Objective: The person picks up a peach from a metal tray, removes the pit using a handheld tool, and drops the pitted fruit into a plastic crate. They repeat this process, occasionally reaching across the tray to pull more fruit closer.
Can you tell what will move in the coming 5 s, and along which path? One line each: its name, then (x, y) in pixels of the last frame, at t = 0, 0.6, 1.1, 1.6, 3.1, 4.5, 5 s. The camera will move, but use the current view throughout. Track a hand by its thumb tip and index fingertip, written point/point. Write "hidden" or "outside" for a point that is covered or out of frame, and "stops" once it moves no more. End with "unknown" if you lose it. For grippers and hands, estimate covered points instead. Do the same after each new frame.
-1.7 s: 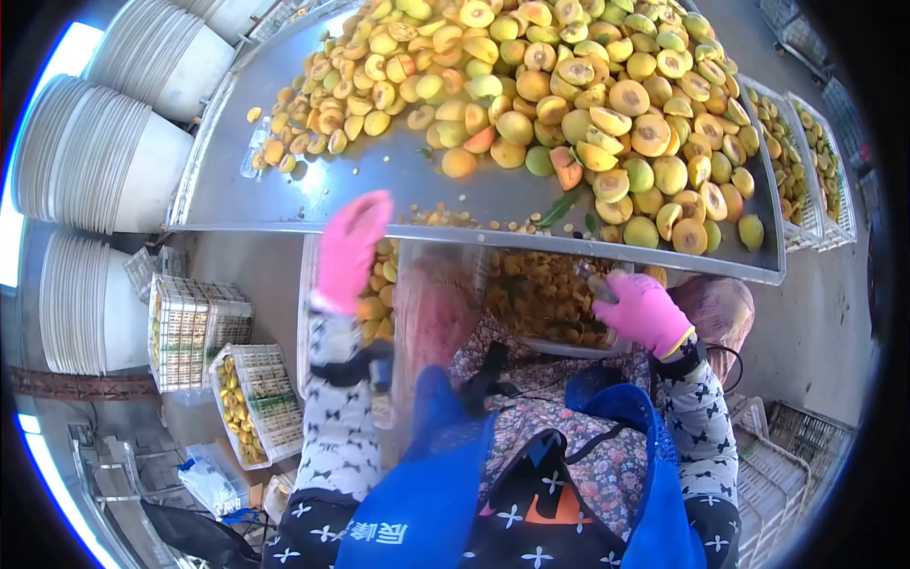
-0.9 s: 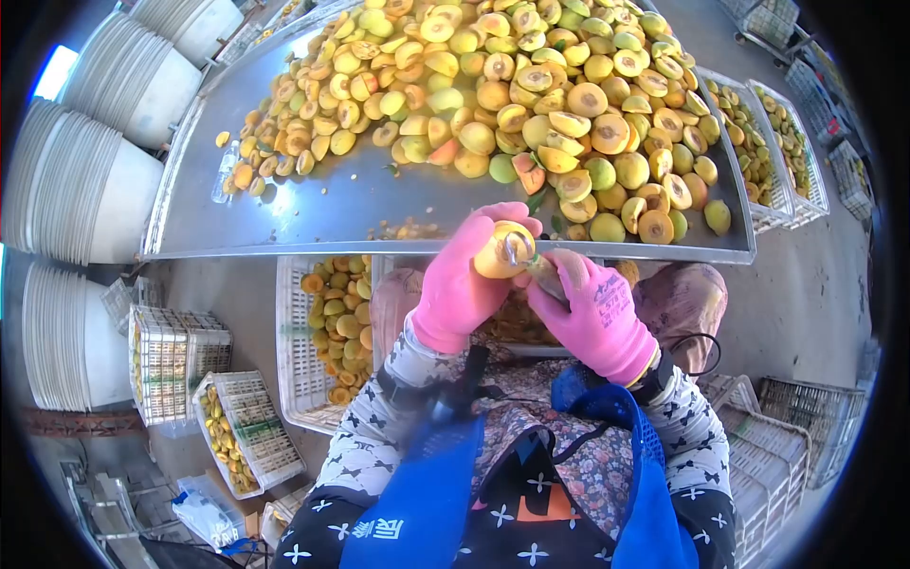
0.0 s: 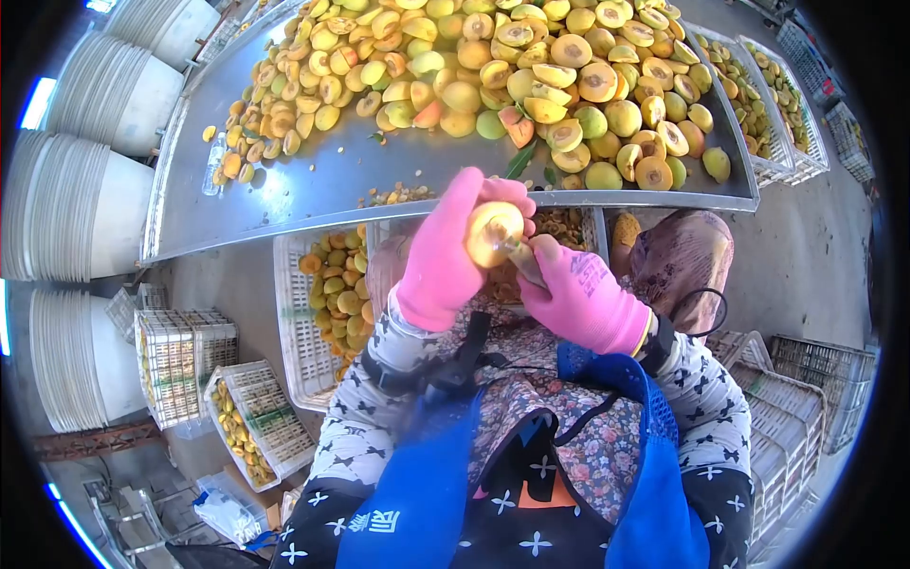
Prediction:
metal pitting tool: (520, 256) (530, 282) (499, 292) (576, 225) (545, 204) (527, 257) (522, 260)
small yellow peach half: (493, 233) (516, 243) (472, 256) hidden hidden hidden hidden
yellow-orange peach half: (458, 121) (458, 121) (458, 121) (458, 121) (515, 192) (510, 221) (508, 217)
left hand: (477, 185)/(511, 185) (511, 190)/(536, 231) (451, 201)/(484, 232) (398, 151)/(384, 142) (529, 175)/(523, 137) (458, 174)/(512, 182) (461, 175)/(511, 182)
right hand: (518, 285)/(524, 261) (528, 319)/(526, 327) (508, 330)/(504, 324) (577, 244)/(587, 227) (549, 229)/(561, 197) (521, 288)/(536, 266) (515, 292)/(522, 283)

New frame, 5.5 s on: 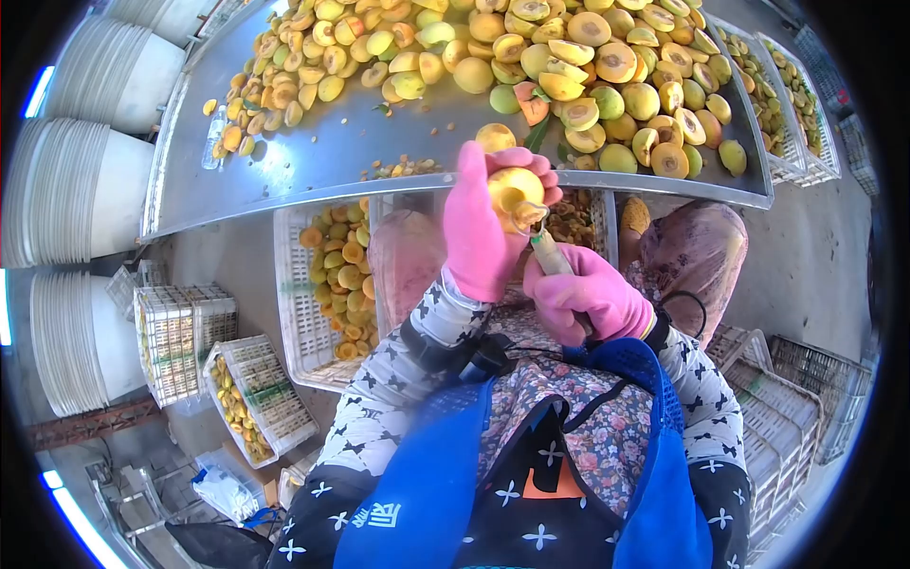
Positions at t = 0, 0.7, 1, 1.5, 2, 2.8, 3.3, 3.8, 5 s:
metal pitting tool: (547, 253) (587, 244) (589, 225) (554, 215) (563, 225) (586, 194) (557, 214) (540, 242) (551, 277)
large blushed peach half: (532, 101) (539, 102) (493, 148) (517, 198) (529, 209) (519, 165) (524, 200) (521, 216) (538, 247)
left hand: (467, 149)/(523, 159) (545, 117)/(533, 58) (510, 147)/(505, 121) (499, 177)/(530, 156) (552, 231)/(538, 173) (486, 160)/(514, 125) (484, 177)/(513, 135) (532, 203)/(528, 160) (547, 191)/(566, 213)
right hand: (541, 292)/(539, 301) (586, 276)/(592, 250) (580, 257)/(592, 224) (551, 242)/(569, 210) (573, 245)/(585, 230) (581, 226)/(595, 199) (561, 239)/(578, 222) (540, 278)/(548, 255) (545, 316)/(546, 312)

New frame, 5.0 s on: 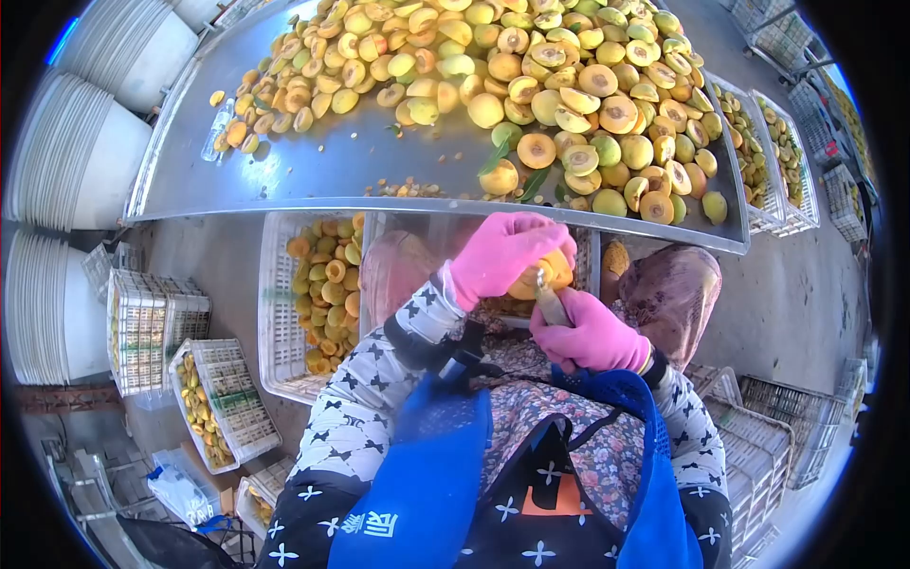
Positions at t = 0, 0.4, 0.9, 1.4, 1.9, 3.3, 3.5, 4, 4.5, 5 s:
metal pitting tool: (549, 302) (543, 304) (577, 287) (565, 262) (555, 277) (546, 299) (556, 310) (563, 286) (605, 254) (573, 241)
large blushed peach half: (540, 273) (347, 261) hidden hidden hidden hidden hidden hidden hidden hidden
golden peach half: (498, 176) (498, 176) (506, 171) (525, 241) (536, 268) (544, 263) (513, 269) hidden hidden hidden
orange peach half: (536, 149) (536, 149) (536, 149) (536, 149) (536, 149) (536, 149) (536, 149) (536, 149) (538, 169) (516, 191)
green peach leaf: (535, 184) (535, 184) (535, 184) (530, 185) (551, 213) (583, 234) (562, 252) (463, 295) hidden hidden
left hand: (554, 223)/(567, 245) (342, 248)/(341, 221) (522, 190)/(497, 158) (510, 203)/(541, 195) (540, 234)/(555, 224) (540, 197)/(568, 221) (529, 212)/(549, 232) (330, 248)/(318, 225) (545, 182)/(527, 152) (501, 188)/(521, 166)
right hand: (541, 336)/(541, 334) (542, 332)/(544, 306) (571, 309)/(578, 286) (558, 287)/(572, 254) (556, 302)/(570, 288) (534, 338)/(530, 334) (553, 351)/(548, 347) (566, 307)/(580, 293) (608, 277)/(620, 261) (570, 275)/(573, 238)

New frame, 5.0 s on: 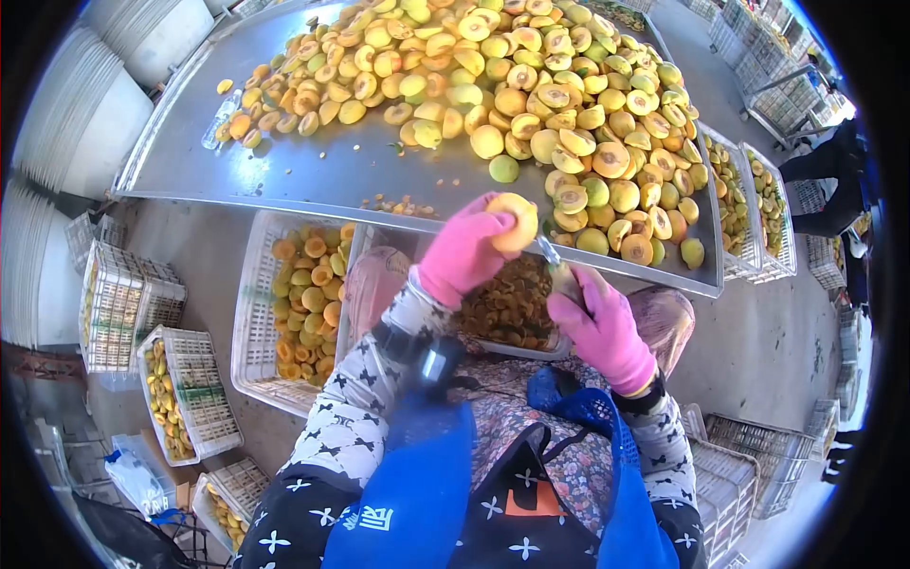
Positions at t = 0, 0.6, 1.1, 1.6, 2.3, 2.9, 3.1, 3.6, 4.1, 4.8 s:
metal pitting tool: (560, 273) (546, 270) (531, 286) (539, 305) (585, 295) (574, 224) (585, 211) (552, 263) (531, 270) (522, 299)
orange peach half: (512, 222) (526, 248) (529, 250) (529, 269) hidden hidden hidden hidden hidden hidden
yellow-green peach half: (570, 199) (570, 199) (570, 199) (570, 199) (573, 198) (541, 248) (532, 237) (536, 244) (532, 250) (515, 268)
left hand: (499, 217)/(519, 199) (518, 212)/(539, 210) (524, 214)/(539, 217) (530, 217)/(555, 233) (574, 201)/(540, 183) (541, 243)/(545, 212) (541, 238)/(538, 205) (522, 212)/(539, 200) (526, 224)/(533, 209) (508, 208)/(537, 247)
right hand: (554, 304)/(560, 270) (544, 290)/(557, 255) (521, 306)/(531, 291) (529, 327)/(518, 326) (577, 313)/(582, 297) (560, 248)/(563, 230) (564, 234)/(573, 218) (557, 286)/(566, 256) (528, 304)/(540, 284) (512, 323)/(521, 307)

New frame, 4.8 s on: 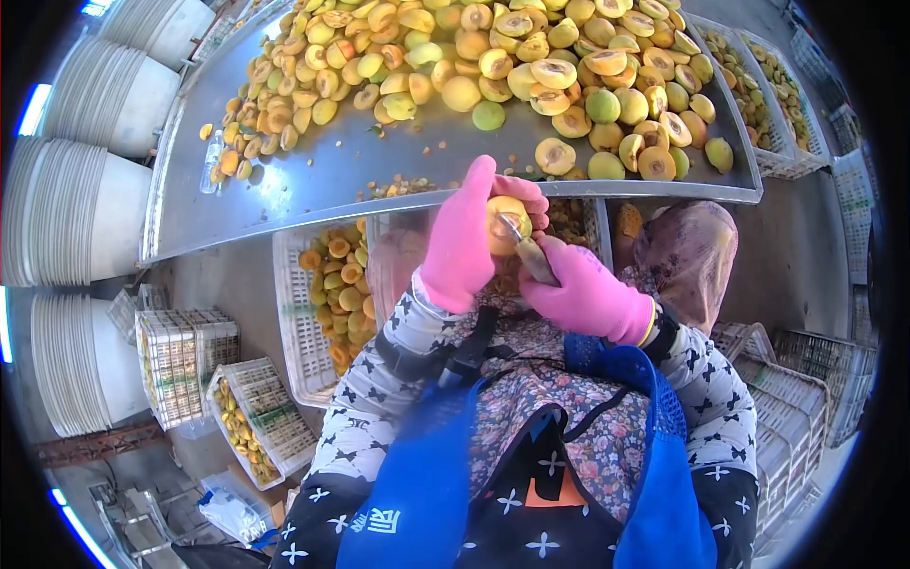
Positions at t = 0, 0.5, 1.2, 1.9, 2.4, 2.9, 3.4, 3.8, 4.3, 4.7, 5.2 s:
metal pitting tool: (530, 255) (534, 271) (575, 236) (561, 219) (540, 240) (534, 253) (525, 260) (533, 277) (545, 286) (594, 237) (577, 217)
yellow peach half: (555, 156) (555, 156) (555, 156) (531, 190) (525, 215) (516, 217) (509, 225) (517, 250) (389, 240) hidden hidden
green peach half: (488, 115) (488, 115) (488, 115) (488, 115) (488, 115) (488, 115) (488, 115) (488, 115) (488, 115) (491, 116) (487, 148)
left hand: (480, 161)/(527, 193) (491, 170)/(535, 212) (468, 168)/(450, 146) (538, 164)/(548, 155) (508, 170)/(522, 163) (481, 154)/(527, 193) (461, 179)/(514, 192) (504, 194)/(537, 216) (391, 218)/(389, 206) (510, 122)/(490, 107) (503, 158)/(481, 130)
right hand: (524, 284)/(531, 263) (531, 315)/(526, 310) (580, 256)/(595, 241) (563, 241)/(568, 204) (539, 271)/(544, 242) (520, 289)/(531, 280) (515, 289)/(525, 279) (529, 315)/(528, 309) (552, 309)/(565, 301) (602, 255)/(615, 241) (582, 241)/(584, 216)

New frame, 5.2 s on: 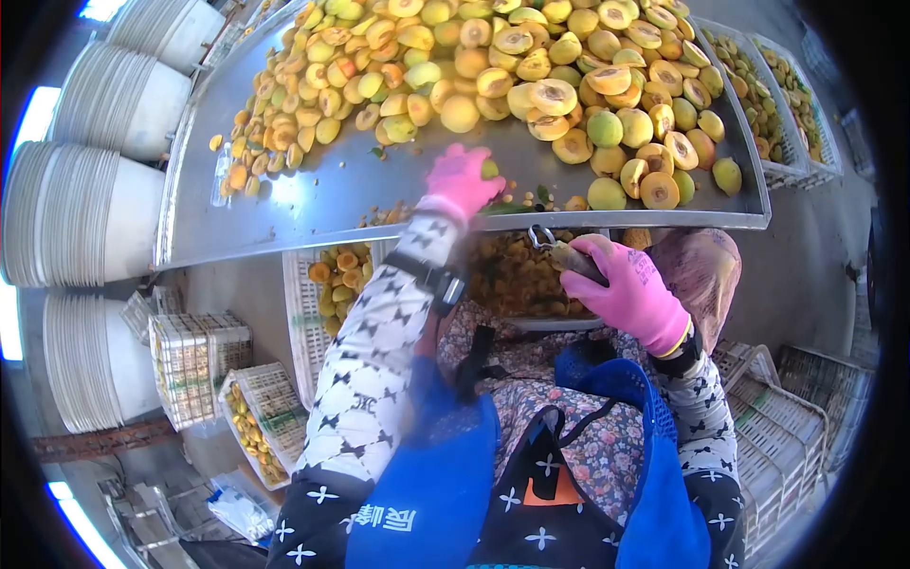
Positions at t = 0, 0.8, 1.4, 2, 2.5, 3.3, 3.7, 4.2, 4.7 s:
metal pitting tool: (567, 256) (543, 267) (521, 294) (570, 287) (597, 268) (548, 237) (537, 259) (527, 277) (523, 292)
green peach half: (488, 171) (528, 250) (510, 251) hidden hidden hidden hidden hidden hidden
large yellow peach half: hidden hidden hidden hidden (557, 102) (497, 229) (500, 237) (511, 241) (514, 250)
left hand: (501, 185)/(480, 155) (525, 242)/(528, 218) (460, 209)/(508, 221) (378, 255)/(382, 234) (565, 109)/(555, 72) (474, 203)/(485, 178) (493, 217)/(491, 187) (497, 213)/(505, 198) (487, 202)/(514, 214)
right hand: (570, 282)/(575, 255) (544, 293)/(558, 277) (507, 332)/(512, 323) (579, 302)/(595, 294) (596, 285)/(611, 274) (541, 263)/(557, 229) (534, 288)/(547, 267) (522, 307)/(536, 289) (516, 320)/(526, 307)

